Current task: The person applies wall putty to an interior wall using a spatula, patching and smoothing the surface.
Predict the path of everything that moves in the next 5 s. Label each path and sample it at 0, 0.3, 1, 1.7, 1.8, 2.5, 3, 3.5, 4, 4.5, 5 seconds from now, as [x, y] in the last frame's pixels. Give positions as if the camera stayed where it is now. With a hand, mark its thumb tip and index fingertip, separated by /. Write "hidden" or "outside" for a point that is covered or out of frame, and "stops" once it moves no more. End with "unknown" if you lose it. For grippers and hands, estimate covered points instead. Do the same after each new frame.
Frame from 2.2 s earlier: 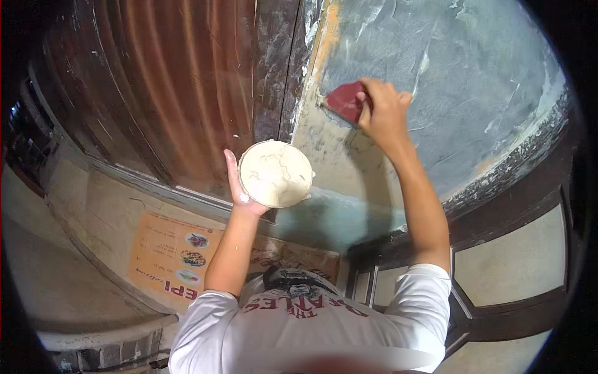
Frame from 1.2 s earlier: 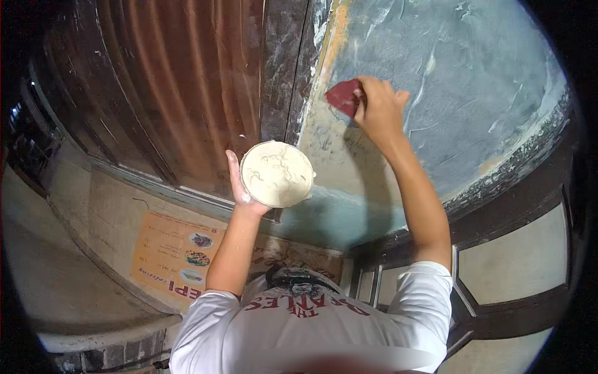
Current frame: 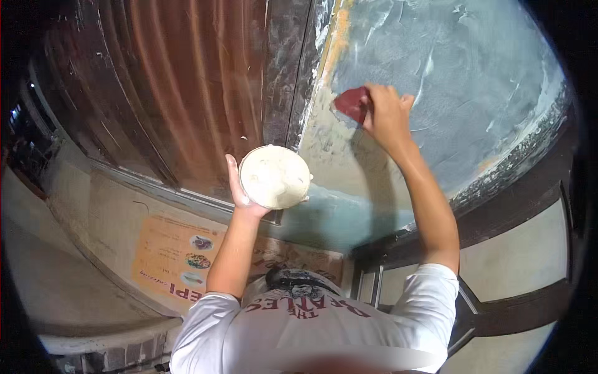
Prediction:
round tub of white putty: [275, 177] [268, 177] [268, 181] [276, 182] [279, 181] [292, 173] [299, 173] [299, 175] [287, 174] [283, 174] [281, 174]
red plastic putty spatula: [353, 104] [347, 110] [362, 97] [366, 94] [368, 95] [343, 147] [345, 148] [351, 140] [356, 113] stops
left hand: [225, 155]/[277, 147] [218, 158]/[266, 147] [218, 161]/[270, 148] [226, 161]/[278, 149] [226, 160]/[280, 147] [231, 148]/[290, 134] [241, 146]/[297, 136] [242, 147]/[297, 138] [231, 152]/[286, 140] [229, 151]/[281, 140] [226, 154]/[278, 142]
right hand: [368, 95]/[366, 84] [364, 102]/[360, 91] [376, 93]/[375, 82] [382, 90]/[381, 79] [384, 91]/[383, 78] [356, 171]/[344, 162] [358, 173]/[347, 164] [368, 154]/[358, 140] [370, 111]/[366, 97] stops

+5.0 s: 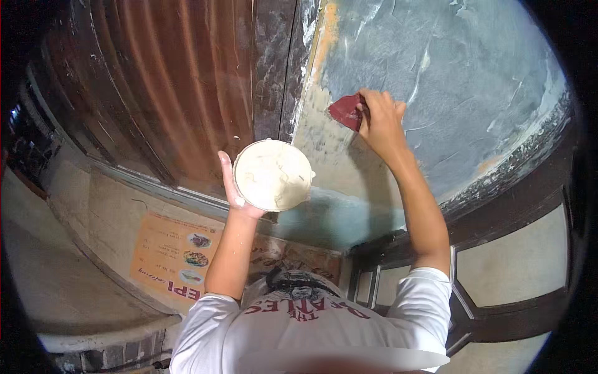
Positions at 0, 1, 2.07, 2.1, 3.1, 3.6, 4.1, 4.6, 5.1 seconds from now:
round tub of white putty: [273, 175] [271, 176] [265, 177] [265, 178] [263, 180] [266, 181] [278, 182] [290, 187] [319, 207]
red plastic putty spatula: [348, 110] [350, 108] [351, 111] [349, 113] [361, 101] [355, 104] [359, 114] [353, 147] [369, 156]
left hand: [217, 154]/[270, 141] [215, 156]/[267, 143] [210, 158]/[261, 144] [210, 158]/[261, 144] [207, 162]/[259, 147] [210, 161]/[260, 148] [219, 159]/[276, 146] [228, 158]/[292, 145] [254, 171]/[320, 161]
right hand: [362, 107]/[359, 93] [366, 104]/[362, 89] [368, 103]/[367, 89] [367, 106]/[364, 92] [375, 97]/[375, 84] [370, 99]/[368, 87] [376, 114]/[372, 99] [363, 183]/[355, 173] [377, 198]/[373, 190]

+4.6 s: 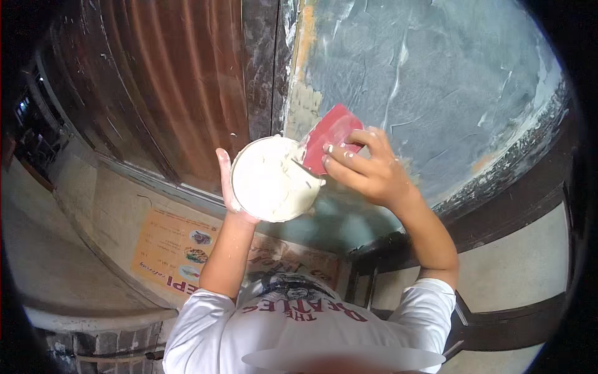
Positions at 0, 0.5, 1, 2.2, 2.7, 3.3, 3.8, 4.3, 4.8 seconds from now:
round tub of white putty: [275, 179] [302, 198] [319, 208] [256, 192] [255, 190] stops
red plastic putty spatula: [330, 138] [346, 147] [370, 161] [345, 105] [337, 117] [352, 100] [349, 103] [346, 113] [342, 119]
left hand: [218, 150]/[277, 139] [241, 162]/[303, 154] [258, 177]/[319, 167] [205, 179]/[248, 163] [204, 177]/[247, 161] [204, 176]/[248, 161] [206, 175]/[249, 161] [204, 175]/[249, 160] [201, 177]/[244, 161]
right hand: [341, 174]/[332, 163] [355, 189]/[350, 180] [382, 180]/[378, 170] [356, 100]/[355, 89] [349, 107]/[348, 97] [365, 91]/[365, 80] [363, 94]/[362, 83] [360, 103]/[359, 94] [357, 106]/[357, 97]

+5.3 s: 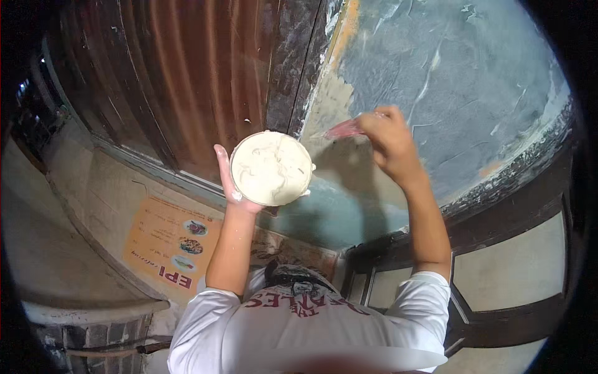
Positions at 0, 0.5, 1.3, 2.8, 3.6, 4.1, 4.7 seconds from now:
round tub of white putty: [271, 168] [267, 159] [301, 175] [330, 211] [312, 180] [305, 178] [299, 182]
red plastic putty spatula: [348, 128] [329, 152] [358, 179] [369, 209] [374, 113] [373, 108] [379, 113]
left hand: [215, 146]/[269, 134] [211, 137]/[265, 126] [244, 163]/[290, 146] [283, 198]/[321, 183] [275, 152]/[317, 151] [267, 152]/[306, 148] [261, 158]/[299, 155]
right hand: [371, 140]/[361, 125] [343, 179]/[331, 168] [364, 194]/[361, 187] [378, 215]/[379, 210] [383, 108]/[385, 99] [385, 103]/[387, 94] [390, 108]/[392, 98]

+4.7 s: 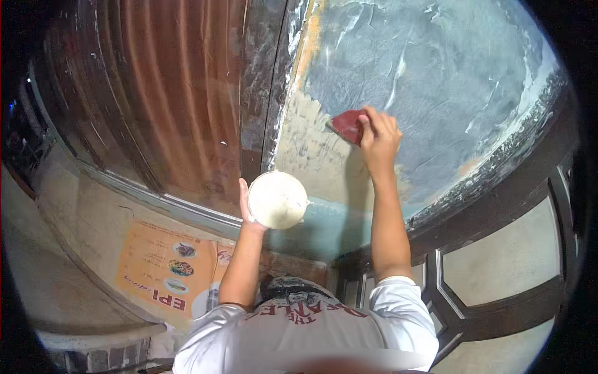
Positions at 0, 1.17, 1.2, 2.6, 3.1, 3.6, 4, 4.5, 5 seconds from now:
round tub of white putty: [278, 200] [275, 203] [274, 203] [302, 220] [310, 218] [322, 216] [324, 219] [326, 219] [302, 226]
red plastic putty spatula: [349, 125] [360, 120] [357, 122] [351, 219] [363, 202] [375, 192] [369, 190] [374, 194] [367, 142]
left hand: [239, 179]/[276, 173] [233, 183]/[276, 176] [232, 184]/[274, 176] [261, 204]/[300, 196] [269, 201]/[308, 195] [276, 193]/[323, 190] [281, 193]/[329, 192] [279, 194]/[329, 192] [247, 214]/[295, 196]
right hand: [360, 120]/[361, 110] [371, 117]/[372, 110] [370, 122]/[371, 115] [353, 229]/[351, 224] [367, 216]/[364, 210] [378, 214]/[368, 206] [374, 214]/[362, 205] [381, 211]/[373, 203] [375, 135]/[373, 123]

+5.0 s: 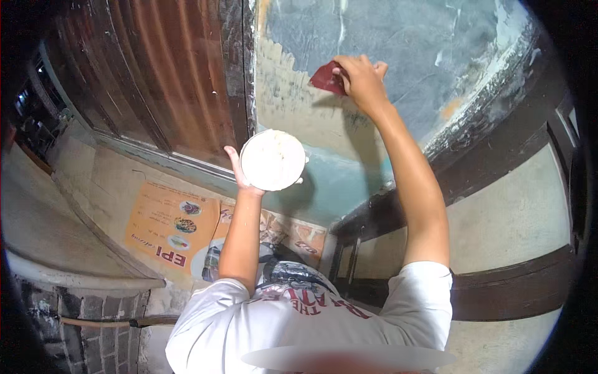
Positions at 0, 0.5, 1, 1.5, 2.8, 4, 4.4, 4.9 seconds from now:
round tub of white putty: [273, 160] [263, 155] [261, 156] [264, 150] [267, 146] [275, 145] [270, 144] [267, 144]
red plastic putty spatula: [329, 78] [309, 59] [312, 56] [310, 64] [283, 104] [313, 92] [324, 67] [321, 59]
left hand: [222, 146]/[267, 131] [218, 143]/[258, 131] [219, 143]/[258, 134] [220, 139]/[260, 129] [221, 133]/[262, 122] [230, 130]/[274, 120] [227, 131]/[268, 120] [223, 132]/[264, 121]
right hand: [337, 71]/[333, 60] [317, 52]/[313, 42] [323, 51]/[317, 39] [318, 57]/[314, 48] [299, 123]/[286, 117] [331, 96]/[312, 80] [339, 71]/[328, 48] [339, 61]/[325, 41]

